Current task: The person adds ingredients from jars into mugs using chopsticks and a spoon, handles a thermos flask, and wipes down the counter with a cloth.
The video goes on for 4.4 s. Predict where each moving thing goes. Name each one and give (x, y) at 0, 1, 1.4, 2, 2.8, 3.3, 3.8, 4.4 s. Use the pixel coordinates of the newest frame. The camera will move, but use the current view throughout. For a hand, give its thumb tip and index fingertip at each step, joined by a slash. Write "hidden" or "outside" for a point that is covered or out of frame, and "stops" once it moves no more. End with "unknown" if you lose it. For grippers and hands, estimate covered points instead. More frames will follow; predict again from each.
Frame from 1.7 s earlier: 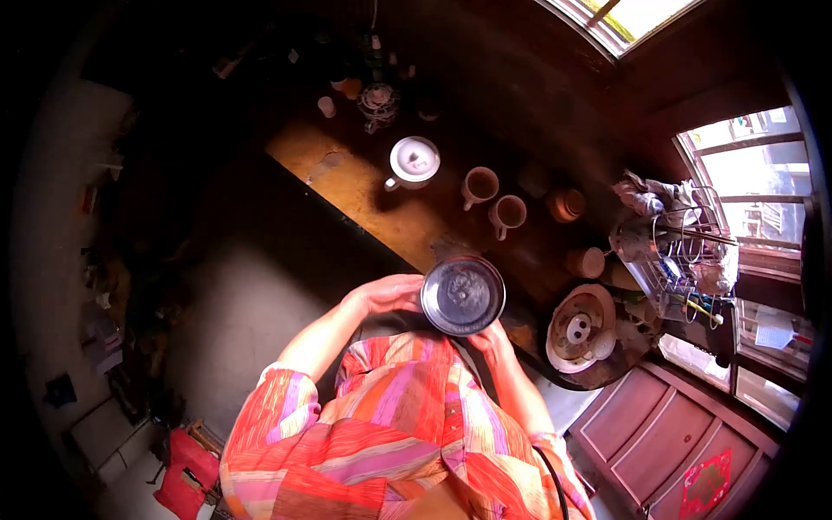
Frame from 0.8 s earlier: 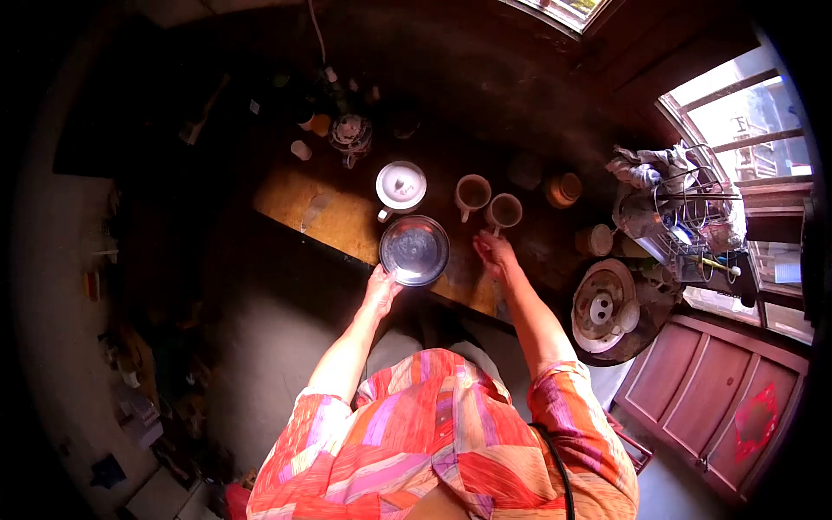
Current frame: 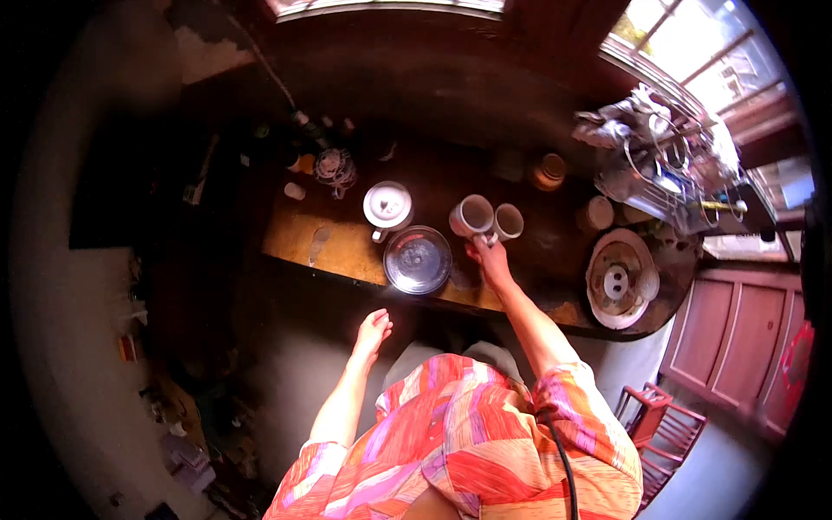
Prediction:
white ceramic mug: (472, 216) outside (656, 501) (565, 292) (465, 201) stops
white ceramic mug: (507, 222) (635, 498) (655, 468) (595, 302) (498, 210) stops
left hand: (386, 318)/(386, 312) (470, 334)/(472, 321) (466, 339)/(466, 327) (445, 354)/(442, 342) (400, 375)/(398, 365) (382, 354)/(382, 345) (454, 336)/(454, 333) (653, 237)/(657, 226)
right hand: (475, 239)/(473, 237) outside (635, 499)/(626, 505) (554, 314)/(548, 311) (462, 215)/(460, 220) (461, 226)/(464, 224) (569, 309)/(564, 301) (642, 379)/(640, 374)

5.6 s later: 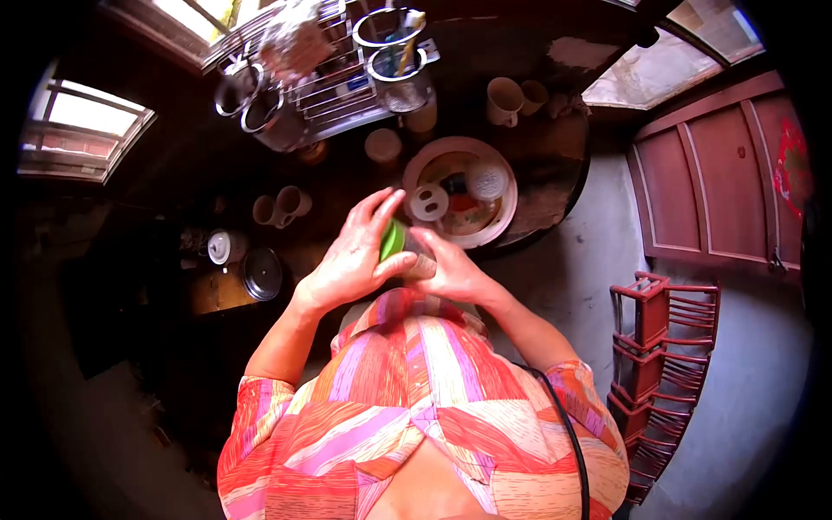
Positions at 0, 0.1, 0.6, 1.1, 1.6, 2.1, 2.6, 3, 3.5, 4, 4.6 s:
clear jar of tea leaves: (415, 253) (382, 290) (301, 306) (305, 314) (327, 287) (331, 279) (283, 298) (232, 298) (226, 306) (223, 306) (212, 289)
green jar lid: (391, 240) (353, 283) (285, 286) (282, 304) (277, 272) (340, 236) stops
pair of brown chopsticks: (284, 42) (284, 42) (284, 42) (284, 42) (284, 42) (284, 42) (284, 42) (284, 42) (274, 59) (284, 26) (253, 245)
left hand: (411, 261)/(403, 204) (379, 304)/(390, 249) (296, 293)/(297, 274) (283, 313)/(284, 275) (280, 300)/(278, 257) (343, 251)/(326, 226) (283, 331)/(282, 271) (249, 322)/(236, 283) (241, 325)/(229, 295) (239, 325)/(223, 297) (229, 299)/(197, 281)
right hand: (408, 284)/(408, 233) (382, 317)/(367, 269) (314, 316)/(312, 279) (318, 329)/(311, 293) (340, 311)/(342, 273) (341, 303)/(351, 262) (302, 324)/(304, 279) (234, 252)/(232, 240) (230, 88)/(237, 85) (238, 54)/(247, 47) (170, 291)/(180, 280)

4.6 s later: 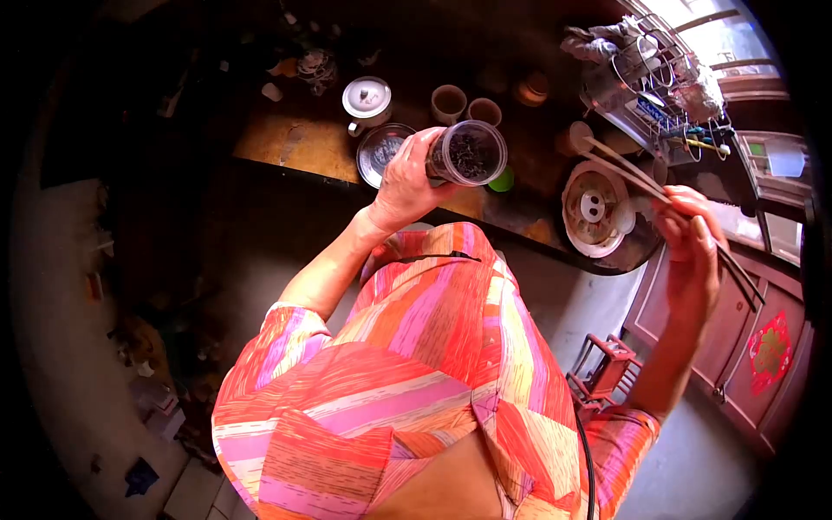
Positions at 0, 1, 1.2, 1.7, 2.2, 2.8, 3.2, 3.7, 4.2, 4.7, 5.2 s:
clear jar of tea leaves: (467, 155) (440, 154) (451, 161) (453, 164) (451, 156) (465, 120) (427, 136) (417, 147) (422, 150) (431, 149) (443, 150)
pair of brown chopsticks: (670, 208) (562, 172) (569, 174) (553, 171) (555, 161) (559, 126) (516, 94) (501, 106) (502, 108) (543, 143) (540, 143)
left hand: (464, 180)/(443, 128) (439, 179)/(419, 132) (445, 183)/(431, 135) (446, 188)/(433, 136) (447, 181)/(431, 132) (466, 145)/(443, 99) (428, 158)/(408, 121) (421, 167)/(400, 134) (426, 171)/(405, 135) (433, 172)/(415, 136) (444, 173)/(426, 136)
right hand: (703, 218)/(678, 199) (584, 160)/(572, 155) (574, 157)/(557, 155) (545, 147)/(530, 156) (593, 140)/(572, 145) (593, 114)/(576, 116) (530, 79)/(519, 86) (503, 98)/(496, 104) (504, 101)/(497, 106) (540, 127)/(535, 127) (541, 130)/(537, 130)

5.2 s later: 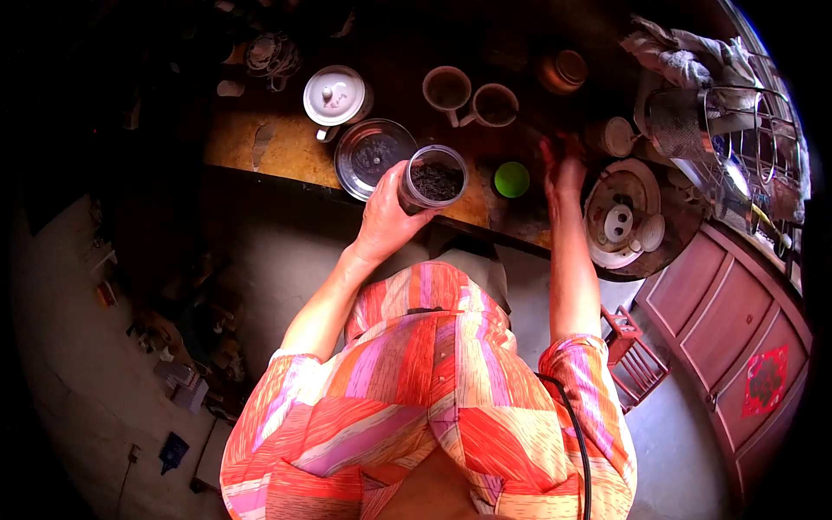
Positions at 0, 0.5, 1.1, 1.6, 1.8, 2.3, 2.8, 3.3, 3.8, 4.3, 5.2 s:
clear jar of tea leaves: (433, 179) (434, 176) (426, 171) (430, 172) (425, 172) (422, 170) (420, 172) (405, 164) (412, 164) (418, 164) (408, 157)
pair of brown chopsticks: (567, 151) (548, 122) (541, 125) (548, 128) (538, 121) (559, 143) (535, 119) (563, 135) (532, 117) (565, 144) (538, 169)
left hand: (435, 209)/(410, 161) (436, 206)/(411, 158) (427, 199)/(406, 154) (433, 202)/(409, 156) (430, 201)/(405, 155) (427, 201)/(402, 154) (424, 201)/(398, 156) (412, 191)/(386, 148) unknown
right hand: (570, 134)/(564, 130) (527, 105)/(521, 111) (527, 107)/(520, 110) (536, 107)/(528, 112) (522, 103)/(520, 103) (550, 117)/(538, 119) (521, 95)/(506, 99) (550, 108)/(536, 112) (515, 102)/(512, 105) (561, 120)/(546, 126) (565, 147)/(538, 153)

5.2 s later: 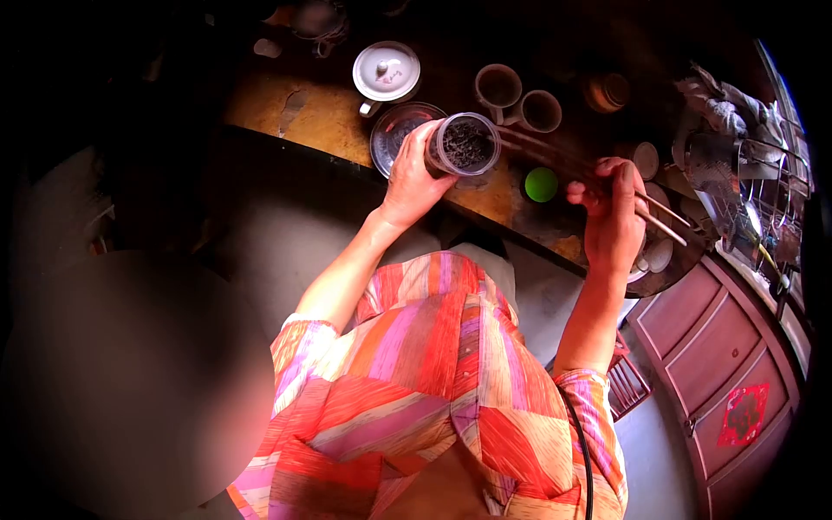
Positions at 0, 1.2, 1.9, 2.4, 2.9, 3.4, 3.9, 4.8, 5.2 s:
clear jar of tea leaves: (463, 146) (471, 144) (520, 171) (560, 196) (608, 306) (630, 317) (648, 328) (661, 359) (658, 354)
green jar lid: (541, 185) (541, 185) (541, 185) (541, 185) (541, 185) (545, 189) (671, 298) (684, 339) (657, 313)
pair of brown chopsticks: (598, 181) (605, 175) (613, 186) (664, 329) (621, 334) (644, 345) (640, 352) (647, 376) (649, 373)
right hand: (625, 166)/(599, 167) (636, 164)/(615, 163) (616, 162)/(598, 160) (669, 303)/(665, 290) (585, 331)/(624, 295) (614, 342)/(645, 314) (631, 346)/(666, 330) (643, 372)/(677, 356) (639, 369)/(675, 356)

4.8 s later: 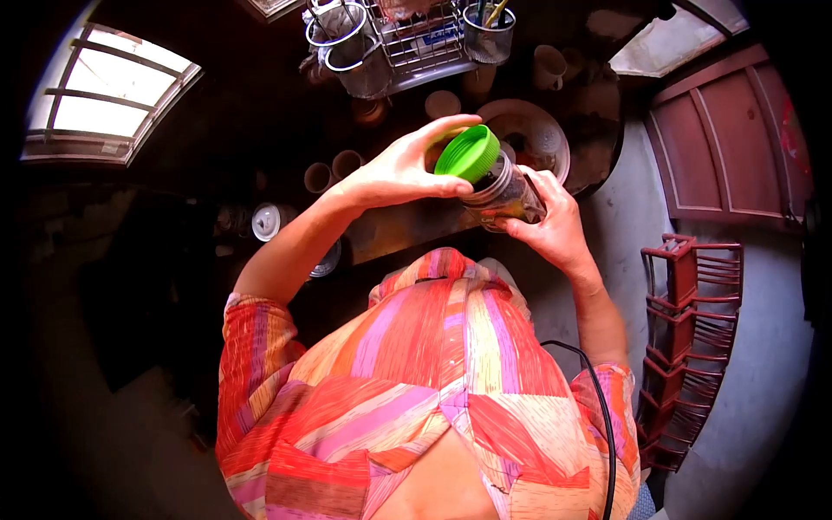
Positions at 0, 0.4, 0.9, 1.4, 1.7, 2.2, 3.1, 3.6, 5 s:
clear jar of tea leaves: (501, 191) (483, 193) (487, 196) (482, 202) (484, 186) (476, 290) (477, 311) (489, 313) (501, 288)
green jar lid: (468, 155) (420, 178) (451, 177) (444, 201) (452, 225) (464, 264) (448, 310) (470, 304) (473, 269)
pair of brown chopsticks: (515, 218) (511, 215) (516, 218) (498, 213) (507, 209) (503, 283) (499, 310) (528, 284) (533, 300)
left hand: (468, 199)/(476, 124) (404, 198)/(435, 129) (465, 213)/(469, 146) (455, 227)/(483, 169) (469, 151)/(476, 119) (472, 278)/(492, 245) (454, 321)/(488, 287) (447, 360)/(510, 288) (475, 291)/(446, 255)
right hand: (506, 221)/(517, 169) (498, 224)/(504, 172) (493, 226)/(501, 175) (480, 223)/(481, 168) (481, 215)/(490, 161) (488, 309)/(480, 253) (479, 339)/(477, 277) (502, 340)/(481, 279) (495, 318)/(511, 258)

